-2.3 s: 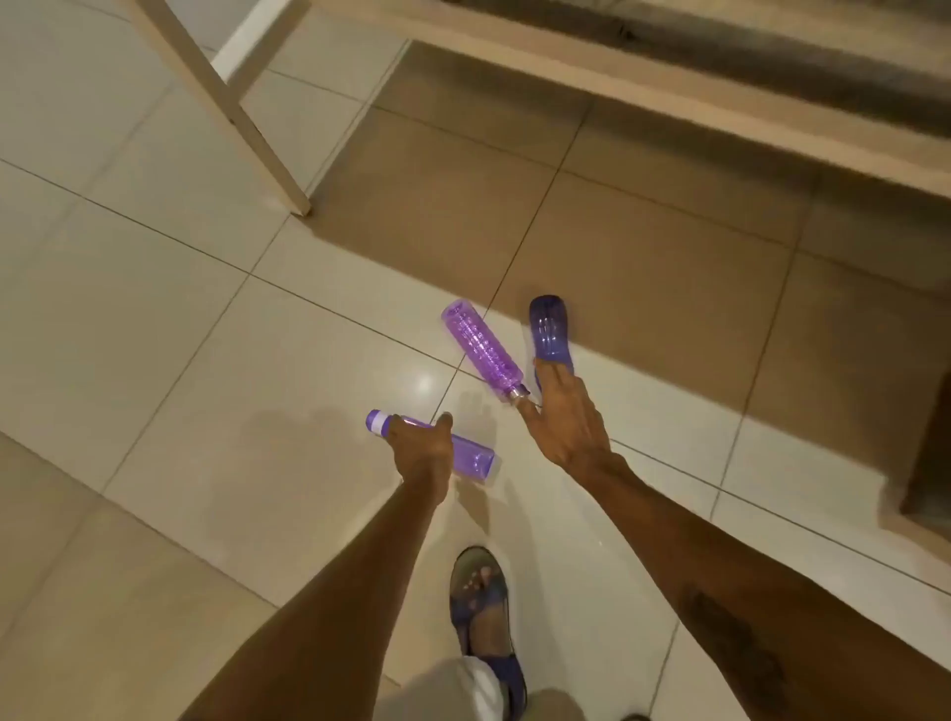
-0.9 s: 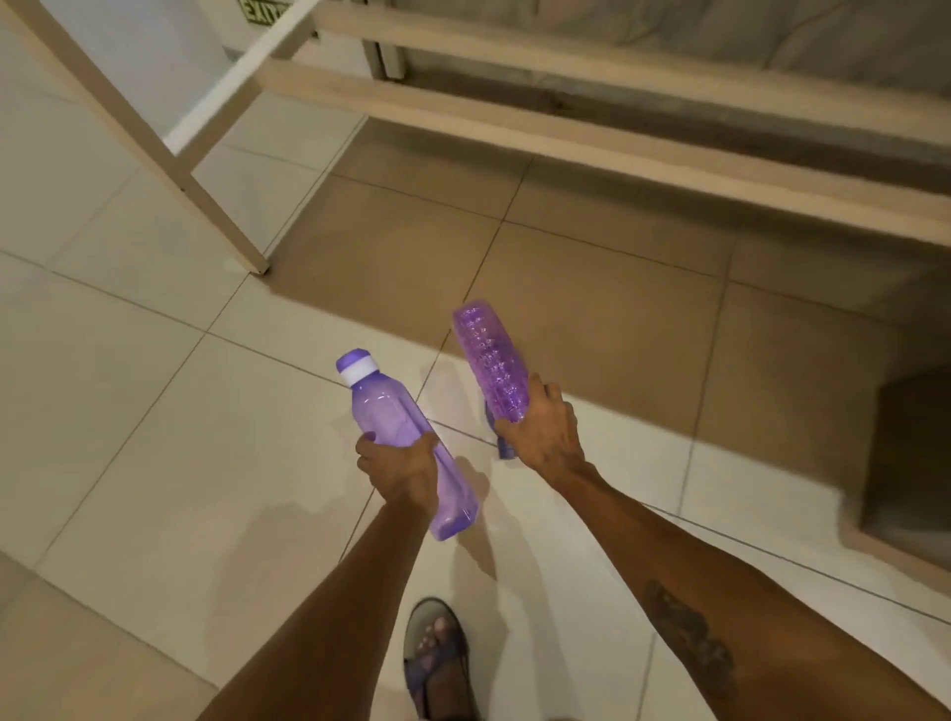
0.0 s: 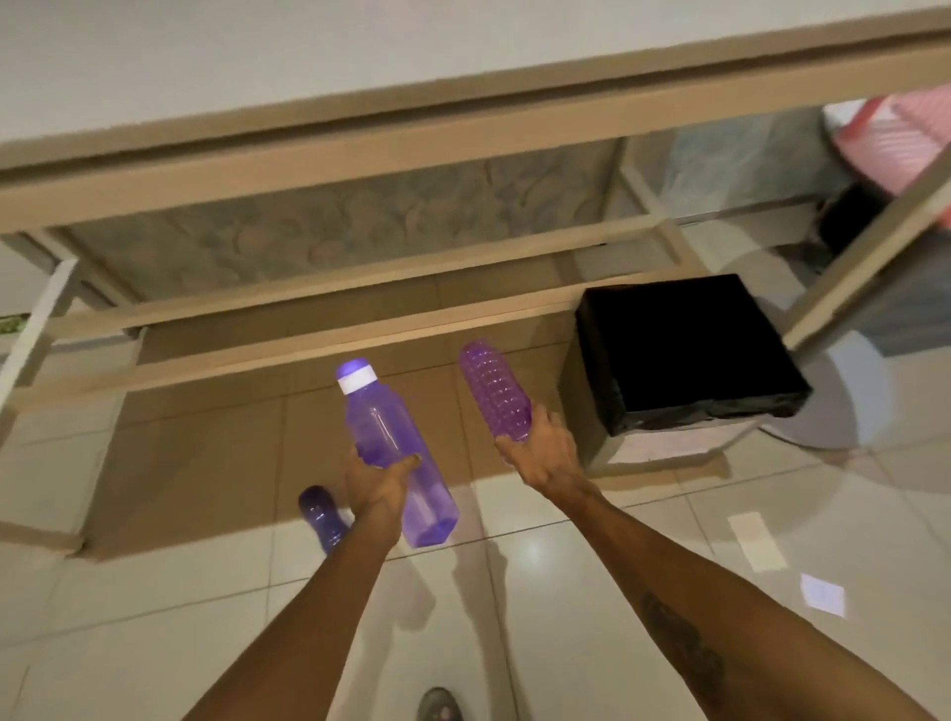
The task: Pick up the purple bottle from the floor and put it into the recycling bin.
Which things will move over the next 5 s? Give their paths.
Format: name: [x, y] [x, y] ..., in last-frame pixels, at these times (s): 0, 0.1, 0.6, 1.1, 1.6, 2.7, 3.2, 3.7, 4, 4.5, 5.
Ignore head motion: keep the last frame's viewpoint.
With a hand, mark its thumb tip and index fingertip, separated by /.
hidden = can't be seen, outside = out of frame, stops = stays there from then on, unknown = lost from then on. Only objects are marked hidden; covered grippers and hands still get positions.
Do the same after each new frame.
light purple bottle with white neck band: [395, 453] [428, 440] [521, 399] [571, 373] [580, 380] [551, 380] [638, 303] [690, 319] [703, 354] [677, 362] [654, 369]
ribbed magenta-purple bottle: [498, 394] [536, 385] [665, 367] [703, 365] [703, 362] [641, 374] hidden hidden hidden hidden hidden
left hand: [421, 454]/[374, 444] [453, 445]/[404, 430] [546, 411]/[506, 380] [595, 385]/[556, 354] [601, 392]/[564, 363] [565, 393]/[541, 365] [653, 314]/[621, 293] [674, 301]/[642, 307] [610, 335]/[593, 313] [558, 380]/[542, 357] [575, 377]/[553, 351]
right hand: [493, 437]/[526, 410] [527, 426]/[562, 402] [649, 393]/[686, 396] [702, 366]/[732, 363] [701, 371]/[711, 356] [658, 377]/[662, 371] [673, 310]/[656, 320] [726, 331]/[719, 335] [705, 343]/[722, 347] [653, 386]/[659, 370] [669, 375]/[674, 361]

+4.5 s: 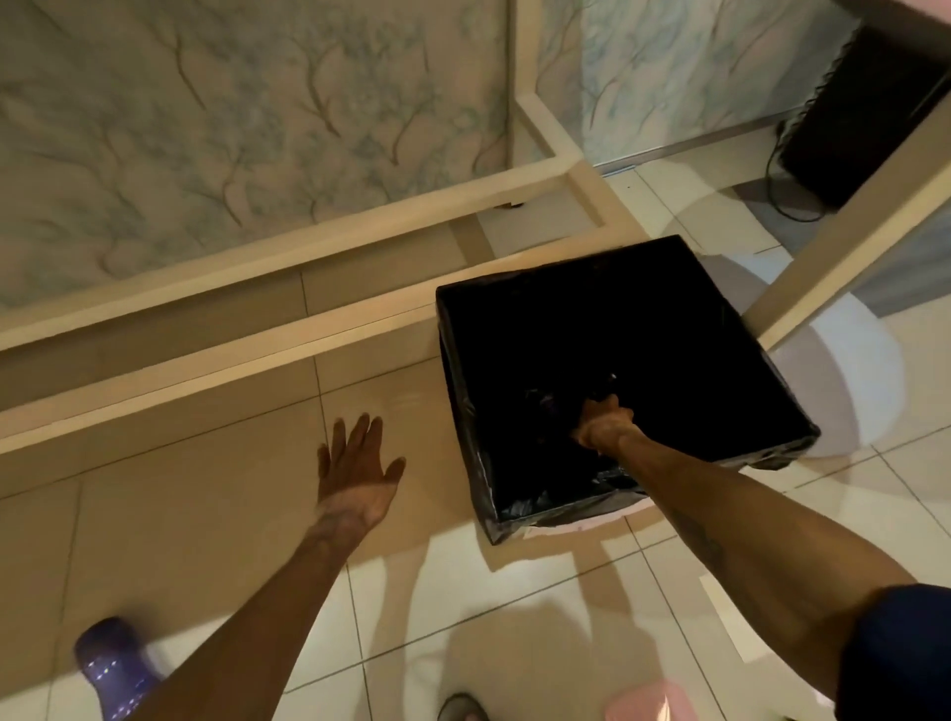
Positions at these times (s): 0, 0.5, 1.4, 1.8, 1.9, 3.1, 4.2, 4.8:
light purple bottle with white neck band: [589, 405] [556, 416] hidden hidden hidden hidden hidden hidden
dark blue-purple curvy bottle: [120, 673] [120, 673] [120, 673] [120, 673] [120, 673] [113, 701] [547, 353] [661, 427]
left hand: [398, 453]/[373, 413] [394, 472]/[359, 420] [51, 671]/[14, 586] outside outside outside [326, 497]/[282, 422] [383, 477]/[345, 423]
right hand: [567, 428]/[579, 397] [580, 428]/[590, 397] [254, 543]/[304, 494] outside/[65, 664] outside/[52, 690] outside/[119, 687] [572, 442]/[598, 345] [608, 436]/[603, 390]

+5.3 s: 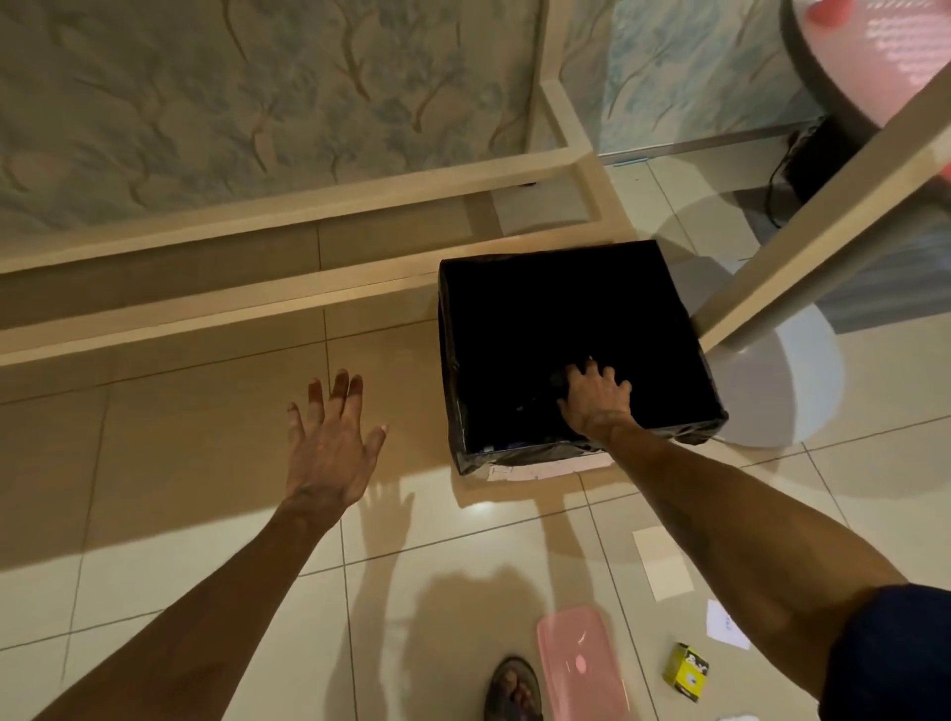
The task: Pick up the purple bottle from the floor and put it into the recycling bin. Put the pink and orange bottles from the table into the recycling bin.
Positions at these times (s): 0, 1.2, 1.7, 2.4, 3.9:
left hand: [384, 421]/[352, 372] outside unknown
right hand: [559, 402]/[570, 369] [243, 340]/[387, 261] unknown

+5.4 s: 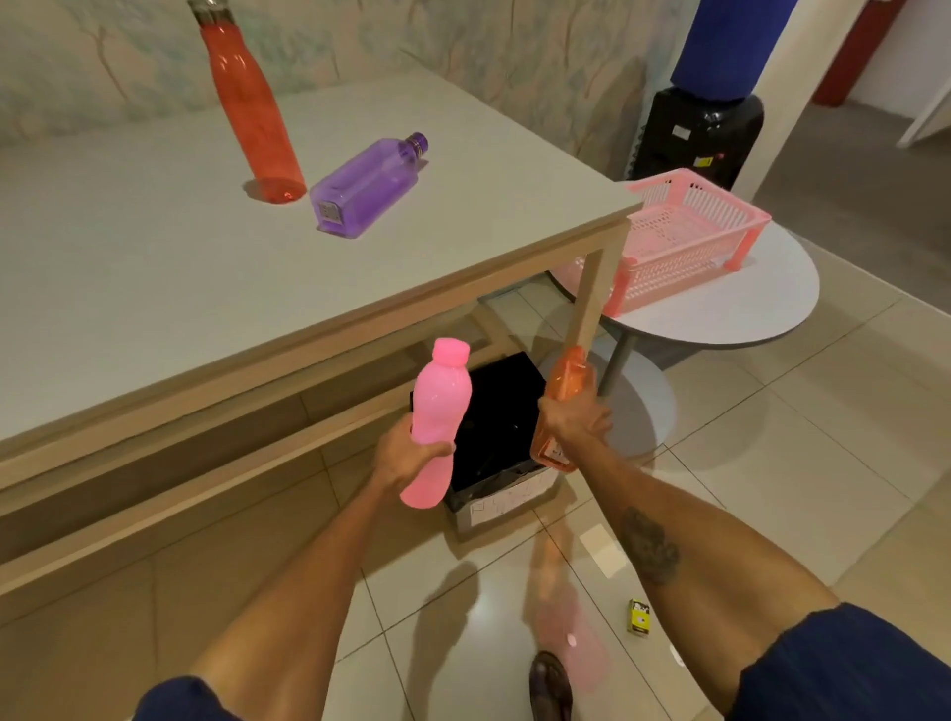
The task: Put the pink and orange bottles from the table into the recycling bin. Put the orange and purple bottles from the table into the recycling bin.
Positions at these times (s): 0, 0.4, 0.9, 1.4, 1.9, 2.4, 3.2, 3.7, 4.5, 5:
pink curvy bottle: [437, 422] [445, 427] [433, 421] [417, 409] [430, 407] [456, 403] [498, 428] [484, 445] stops
square orange bottle: [563, 409] [540, 424] [512, 427] [496, 419] [498, 445] hidden hidden hidden hidden hidden
left hand: [453, 450]/[433, 418] [460, 445]/[437, 430] [446, 439]/[429, 429] [429, 419]/[413, 410] [433, 411]/[430, 406] [465, 410]/[459, 406] [440, 416]/[427, 405] [420, 434]/[406, 427] [460, 410]/[436, 394] [498, 362]/[476, 353]
right hand: [543, 399]/[593, 372] [526, 428]/[548, 407] [505, 439]/[519, 419] [491, 426]/[505, 412] [488, 451]/[502, 439] [478, 419]/[478, 418] [515, 450]/[511, 423] [493, 460]/[496, 437] [500, 403]/[506, 387] [539, 326]/[549, 314]

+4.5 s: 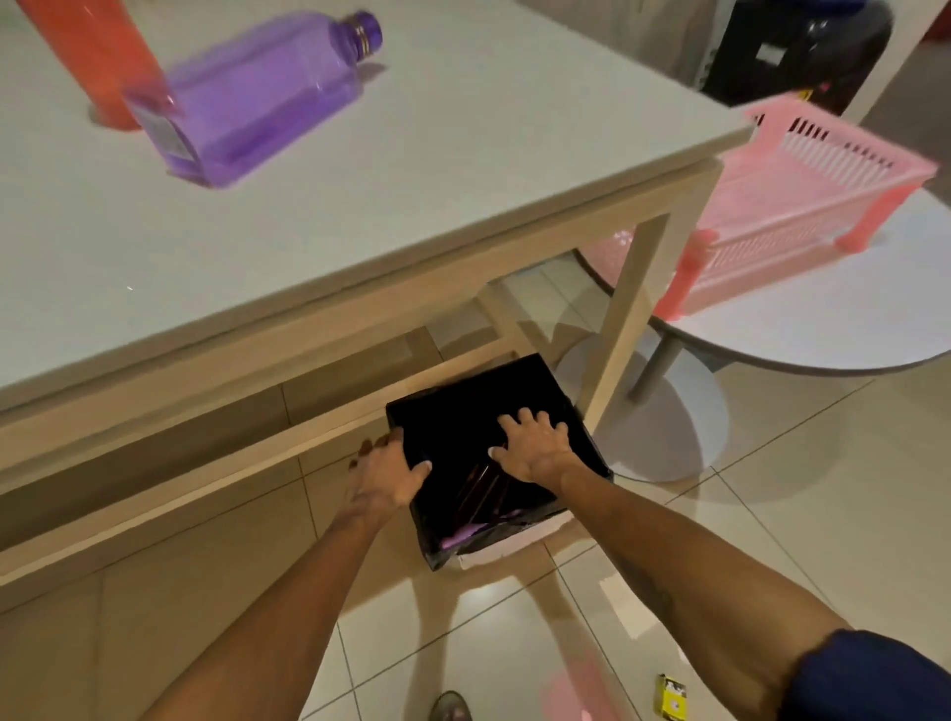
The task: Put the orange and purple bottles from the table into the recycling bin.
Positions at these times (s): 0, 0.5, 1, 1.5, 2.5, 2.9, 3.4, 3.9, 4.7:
red-orange bottle with steel cap: [97, 48] [97, 48] [97, 48] [97, 48] outside outside outside [359, 53] [499, 509]
square purple bottle with barcode: [253, 98] [253, 98] [253, 98] [253, 98] [246, 93] [268, 88] [328, 39] [606, 123] [630, 449]
left hand: [429, 460]/[399, 431] [467, 424]/[438, 394] [237, 80]/[240, 78] outside outside outside outside [462, 110]/[318, 63] [530, 545]/[470, 464]
right hand: [491, 448]/[505, 419] [549, 352]/[570, 325] [509, 96]/[560, 75] outside [180, 29]/outside [201, 63]/[277, 25] [253, 25]/outside [532, 126]/[657, 5] [608, 437]/[677, 399]

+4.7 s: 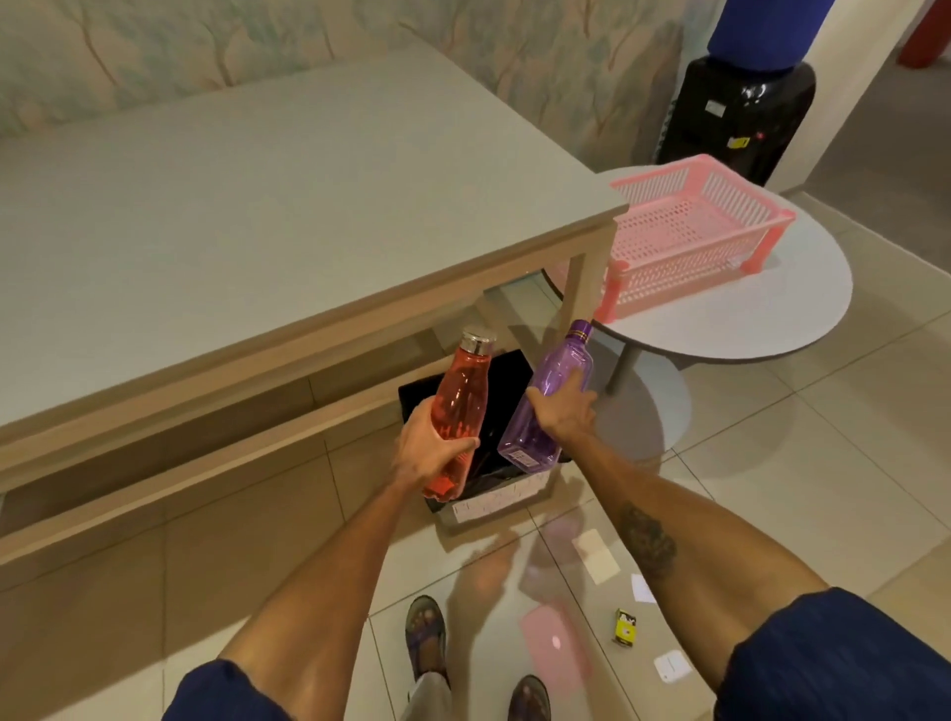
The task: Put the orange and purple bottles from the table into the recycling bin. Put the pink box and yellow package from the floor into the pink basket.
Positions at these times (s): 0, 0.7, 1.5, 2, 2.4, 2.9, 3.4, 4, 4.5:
red-orange bottle with steel cap: [459, 415] [450, 406] [441, 396] [463, 385] [478, 396] [459, 413] [459, 413] hidden hidden
square purple bottle with barcode: [547, 398] [503, 426] [484, 444] [479, 428] [476, 414] [476, 414] [476, 414] [476, 414] hidden
left hand: [480, 443]/[450, 404] [458, 403]/[444, 411] [451, 408]/[433, 407] [472, 397]/[467, 410] [438, 423]/[432, 406] [431, 426]/[425, 411] [453, 426]/[442, 401] [515, 457]/[494, 429] [596, 511]/[570, 480]
right hand: [530, 389]/[577, 369] [493, 405]/[513, 411] [483, 430]/[498, 420] [467, 417]/[475, 411] [493, 441]/[497, 417] [485, 439]/[485, 420] [486, 423]/[495, 411] [540, 438]/[545, 417] [619, 478]/[621, 453]

